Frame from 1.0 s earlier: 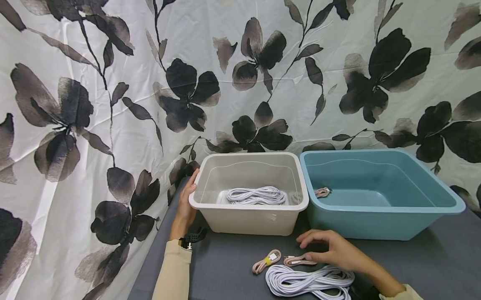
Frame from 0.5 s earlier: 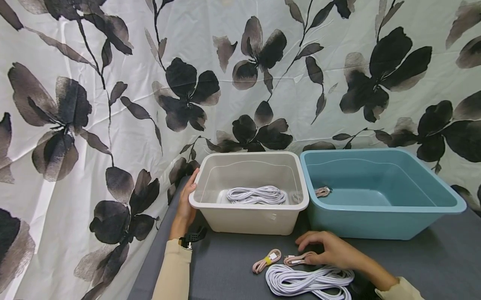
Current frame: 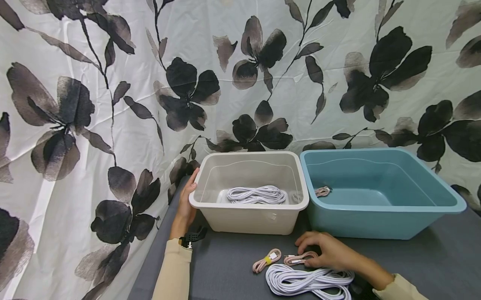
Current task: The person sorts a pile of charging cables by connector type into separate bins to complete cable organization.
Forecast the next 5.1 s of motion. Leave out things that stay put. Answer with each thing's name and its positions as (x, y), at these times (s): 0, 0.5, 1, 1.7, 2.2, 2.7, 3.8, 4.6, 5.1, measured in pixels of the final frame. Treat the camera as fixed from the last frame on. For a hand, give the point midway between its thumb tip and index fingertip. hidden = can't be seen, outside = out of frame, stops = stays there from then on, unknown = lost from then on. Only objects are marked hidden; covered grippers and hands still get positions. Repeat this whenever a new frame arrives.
small pink coiled cable: (301, 259) (302, 259) (303, 259) (306, 252) (306, 244) (307, 239) (326, 191) (339, 164) (337, 154)
right hand: (307, 260) (308, 261) (309, 263) (313, 256) (314, 248) (314, 243) (334, 197) (346, 167) (346, 155)

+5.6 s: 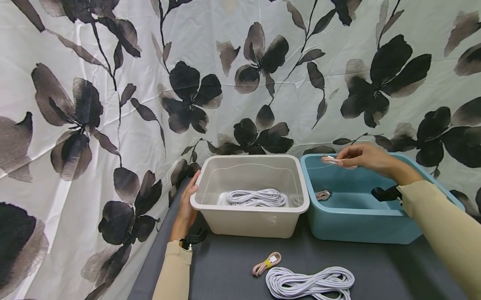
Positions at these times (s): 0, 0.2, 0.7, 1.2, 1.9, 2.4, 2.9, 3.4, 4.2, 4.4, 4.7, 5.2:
small pink coiled cable: (335, 161) (335, 163) (336, 206) stops
white coiled cable: (317, 281) (317, 281) (317, 281) (317, 281) (317, 281) (317, 281) (316, 278) (313, 277) (300, 261) (299, 255) (297, 250) (293, 246)
right hand: (343, 161) (343, 163) (341, 164) (337, 169) (317, 230) (316, 271) (317, 282) (316, 282) (314, 264) (313, 259) (311, 255) (307, 249)

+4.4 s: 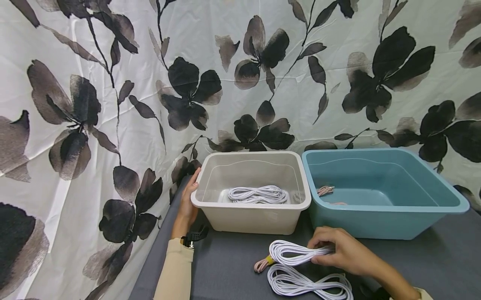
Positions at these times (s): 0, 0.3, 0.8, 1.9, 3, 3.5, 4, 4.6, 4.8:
white coiled cable: (302, 253) (300, 247) (296, 243) (284, 226) (279, 183) (268, 175) (259, 167) (255, 157) (253, 156)
right hand: (315, 256) (314, 252) (310, 246) (299, 228) (294, 187) (284, 179) (275, 170) (271, 161) (268, 159)

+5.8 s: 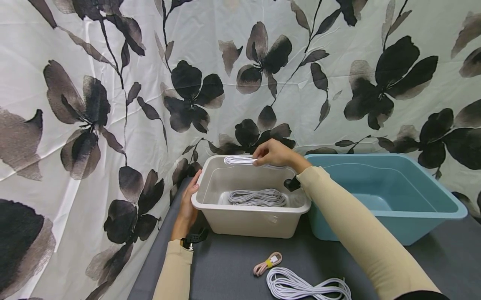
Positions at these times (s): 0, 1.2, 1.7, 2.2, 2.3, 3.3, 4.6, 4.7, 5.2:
white coiled cable: (245, 160) (255, 195) stops
thick white coiled cable: (310, 287) (310, 287) (310, 287) (310, 287) (310, 287) (306, 291) (293, 258) (293, 256) (287, 255)
right hand: (260, 163) (272, 186) (294, 241) (298, 253) (298, 260) (312, 297) (303, 262) (301, 261) (296, 259)

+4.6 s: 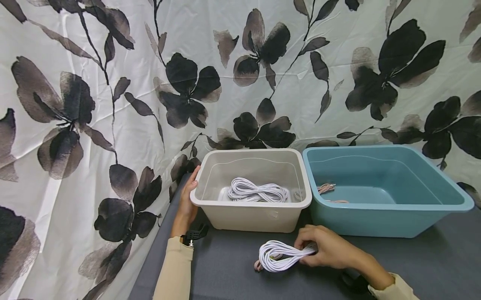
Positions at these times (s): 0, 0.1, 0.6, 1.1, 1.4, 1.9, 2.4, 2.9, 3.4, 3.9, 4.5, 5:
thick white coiled cable: (295, 254) (294, 253) (288, 252) (284, 246) (279, 235) (273, 204) (266, 175) (259, 155) (255, 148) (251, 152) (250, 159) (253, 189)
right hand: (304, 258) (303, 257) (297, 256) (294, 251) (290, 241) (286, 211) (280, 181) (271, 162) (267, 153) (261, 156) (258, 162) (262, 154)

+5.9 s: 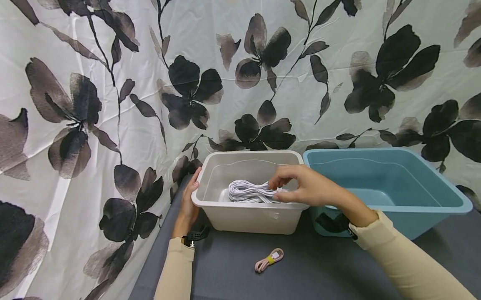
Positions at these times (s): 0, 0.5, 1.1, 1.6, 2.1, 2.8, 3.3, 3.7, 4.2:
right hand: (277, 194) (284, 247) (278, 257) (275, 258) (276, 262) (276, 266) (276, 261) stops

